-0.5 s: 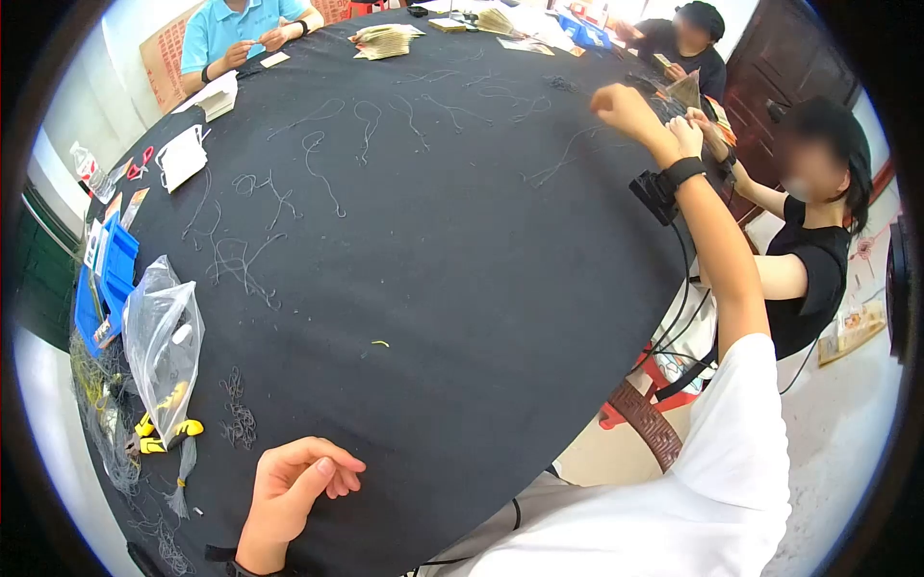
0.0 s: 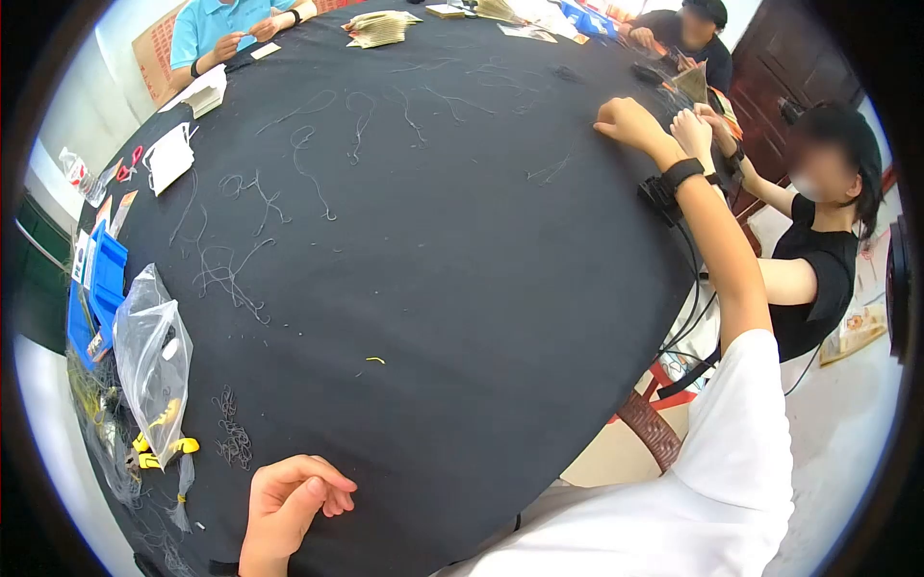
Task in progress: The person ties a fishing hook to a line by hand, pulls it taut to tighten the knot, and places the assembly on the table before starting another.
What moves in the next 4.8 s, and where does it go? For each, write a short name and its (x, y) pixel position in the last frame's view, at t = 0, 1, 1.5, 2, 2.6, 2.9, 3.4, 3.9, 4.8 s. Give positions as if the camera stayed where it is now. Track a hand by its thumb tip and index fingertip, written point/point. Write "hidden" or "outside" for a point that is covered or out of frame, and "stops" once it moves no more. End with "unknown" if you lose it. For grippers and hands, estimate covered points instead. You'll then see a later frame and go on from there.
thin gray line: (560, 164) outside (286, 427) (252, 428) (265, 448) (265, 440) (195, 497) (228, 558) (228, 558)
left hand: (318, 478)/(346, 482) (184, 485)/(225, 475) (282, 484)/(271, 452) (308, 481)/(307, 468) (304, 492)/(310, 476) (291, 476)/(293, 462) (87, 496)/(105, 481) (170, 499)/(159, 494) (223, 469)/(219, 463)
right hand: (602, 127)/(605, 121) outside (323, 466)/(317, 457) (323, 457)/(324, 444) (342, 491)/(330, 474) (333, 467)/(337, 459) (334, 409)/(342, 417) (331, 401)/(342, 410) (330, 413)/(328, 414)

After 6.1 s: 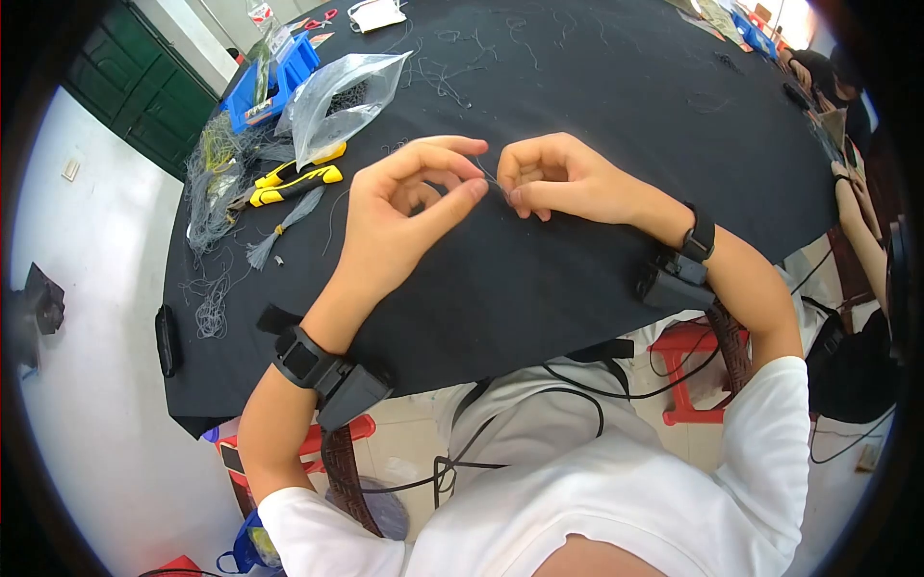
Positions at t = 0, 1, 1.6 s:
thin gray line with hook: (488, 176) (494, 195) (489, 188)
right hand: (514, 197)/(513, 202) (505, 198)/(495, 190) (505, 198)/(498, 186)

